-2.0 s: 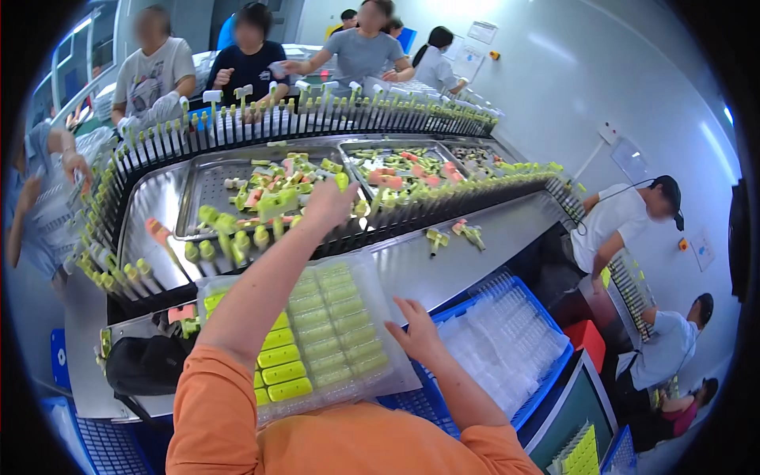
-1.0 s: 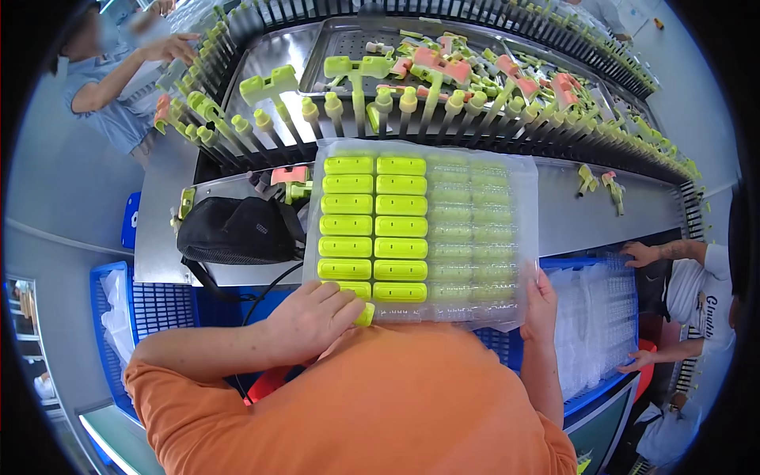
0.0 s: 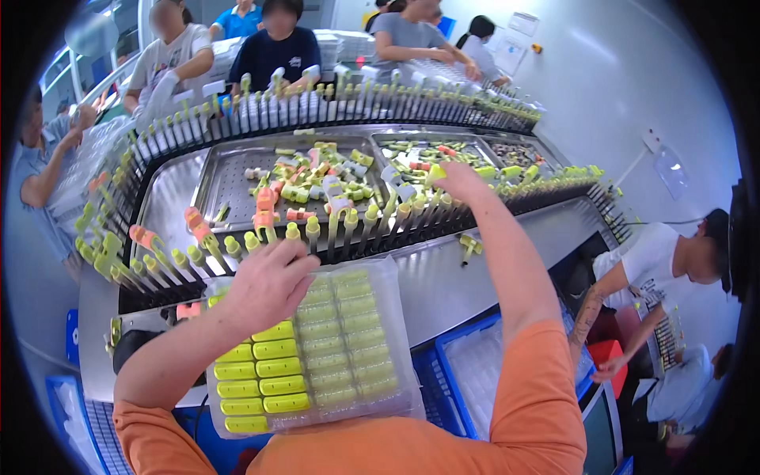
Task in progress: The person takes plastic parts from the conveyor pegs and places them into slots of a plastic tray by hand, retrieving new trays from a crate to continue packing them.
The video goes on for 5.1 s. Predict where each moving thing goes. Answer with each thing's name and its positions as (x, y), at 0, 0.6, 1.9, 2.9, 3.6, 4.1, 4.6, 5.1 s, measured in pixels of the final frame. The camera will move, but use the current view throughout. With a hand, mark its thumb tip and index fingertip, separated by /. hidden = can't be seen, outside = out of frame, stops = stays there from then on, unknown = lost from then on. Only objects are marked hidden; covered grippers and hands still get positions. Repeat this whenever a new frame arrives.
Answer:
lime green plastic shell: (437, 173) (372, 281) (352, 282) stops
lime green plastic shell: hidden hidden (326, 284) (302, 290) stops
lime green plastic shell: hidden hidden (393, 184) (366, 302) (348, 302) stops
lime green plastic shell: hidden hidden (336, 188) hidden (120, 241) (330, 318) (315, 323) (315, 323)
lime green plastic shell: hidden hidden hidden hidden (352, 188) (258, 246) (363, 333) (363, 333)
lime green plastic shell: hidden hidden hidden hidden hidden (391, 186) (277, 210) (262, 295)
lime green plastic shell: hidden hidden hidden hidden hidden hidden (333, 195) (258, 214)
left hand: (310, 281)/(315, 266) (403, 168)/(391, 163) (320, 306)/(332, 280) (187, 250)/(193, 218) (116, 255)/(117, 238) (324, 326)/(327, 311) (270, 218)/(275, 198) (259, 314)/(263, 296)
right hand: (439, 186)/(447, 168) (387, 281)/(377, 264) (391, 198)/(395, 166) (380, 309)/(368, 288) (343, 180)/(352, 197) (285, 261)/(275, 238) (347, 295)/(343, 274) (275, 225)/(272, 205)

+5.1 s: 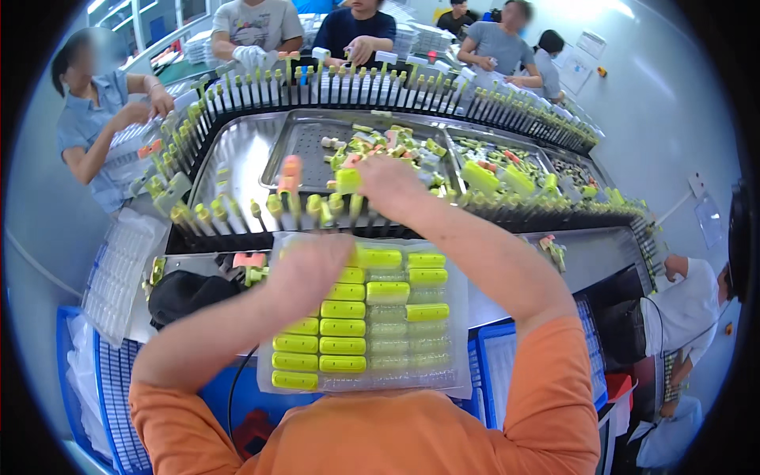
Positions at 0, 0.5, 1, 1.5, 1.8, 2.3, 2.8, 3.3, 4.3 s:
lime green plastic shell: (353, 254) (400, 327) (391, 326) stops
lime green plastic shell: (348, 180) (246, 202) (402, 351) stops
lime green plastic shell: hidden (422, 174) (365, 189) (307, 207) (375, 361) (387, 374) stops
lime green plastic shell: hidden (474, 175) (474, 175) (332, 181) (392, 233) (435, 341) stops
lime green plastic shell: hidden hidden (471, 174) (471, 174) (471, 174) (471, 174) (471, 174) (380, 215) (207, 304)
left hand: (339, 273)/(348, 256) (391, 338)/(401, 314) (349, 185)/(356, 178) (295, 224)/(303, 203) (364, 369)/(376, 346) (402, 315)/(427, 293) (362, 204)/(373, 192) (180, 197)/(178, 191) (217, 315)/(207, 292)
right hand: (363, 193)/(364, 174) (281, 216)/(276, 192) (418, 263)/(420, 238) (350, 187)/(343, 176) (398, 254)/(390, 224) (456, 317)/(456, 288) (511, 188)/(514, 171) (315, 175)/(317, 140) (164, 199)/(169, 183)

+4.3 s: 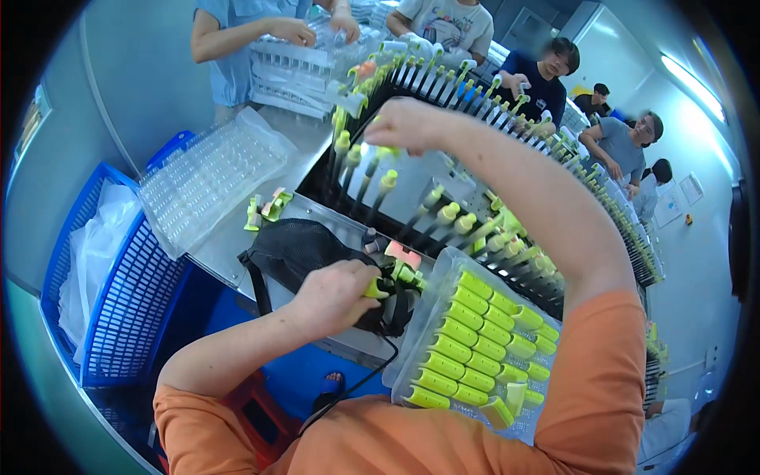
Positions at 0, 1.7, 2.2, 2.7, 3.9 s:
lime green plastic shell: (375, 289) (467, 343) stops
lime green plastic shell: hidden (564, 357) (539, 354) stops
lime green plastic shell: hidden (362, 102) (521, 356) stops
lime green plastic shell: hidden (629, 278) (629, 278) (543, 236) (546, 336)
lime green plastic shell: hidden hidden hidden (591, 288) (546, 368)
left hand: (375, 303)/(377, 275) (354, 117)/(372, 98) (506, 361)/(519, 350) (480, 203)/(491, 201) (511, 340)/(533, 320)
right hand: (369, 144)/(371, 128) (561, 372)/(569, 356) (592, 331)/(603, 316) (596, 289)/(593, 271) (544, 378)/(551, 359)

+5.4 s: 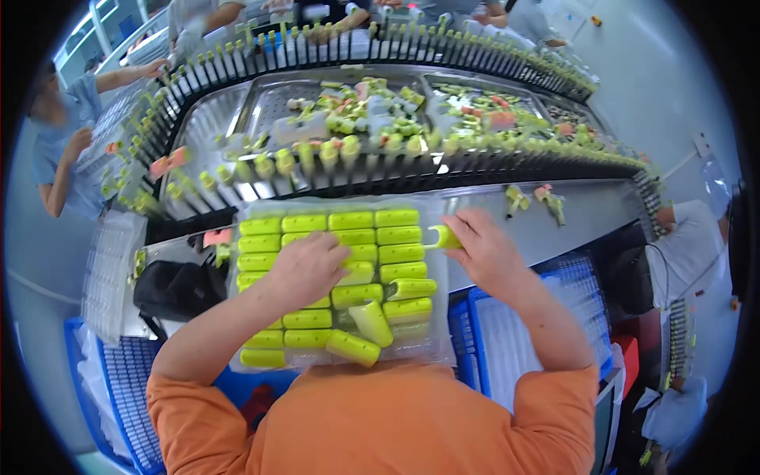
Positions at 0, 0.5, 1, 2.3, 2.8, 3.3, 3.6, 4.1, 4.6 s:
lime green plastic shell: (370, 323) (370, 323) (370, 323) (365, 321) (419, 330) (414, 324) stops
lime green plastic shell: (353, 348) (353, 348) (360, 355) (357, 325) (357, 325) (365, 315) stops
lime green plastic shell: (261, 295) (261, 295) (261, 295) (263, 299) (264, 334) stops
lime green plastic shell: (445, 236) (452, 244) (459, 250) (459, 250) (459, 250) (459, 250) (454, 242) (419, 343) (417, 343)
left hand: (338, 274)/(344, 253) (338, 305)/(347, 285) (341, 361)/(357, 341) (257, 315)/(251, 293) (353, 351)/(363, 330) (341, 328)/(356, 316) (332, 319)/(340, 309) (271, 326)/(273, 308) (227, 297)/(210, 261)
right hand: (453, 249)/(451, 216) (459, 249)/(464, 230) (417, 316)/(414, 291) (372, 336)/(369, 300) (433, 341)/(409, 323) (476, 264)/(480, 246) (459, 253)/(462, 232) (436, 348)/(427, 338) (427, 323)/(447, 286)

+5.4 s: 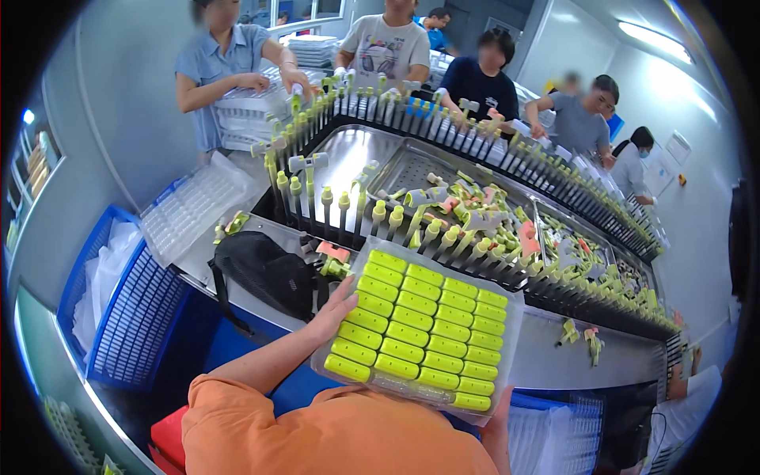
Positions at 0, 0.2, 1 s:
left hand: (356, 297)/(353, 278) (359, 298)/(359, 279) (347, 277)/(362, 271)

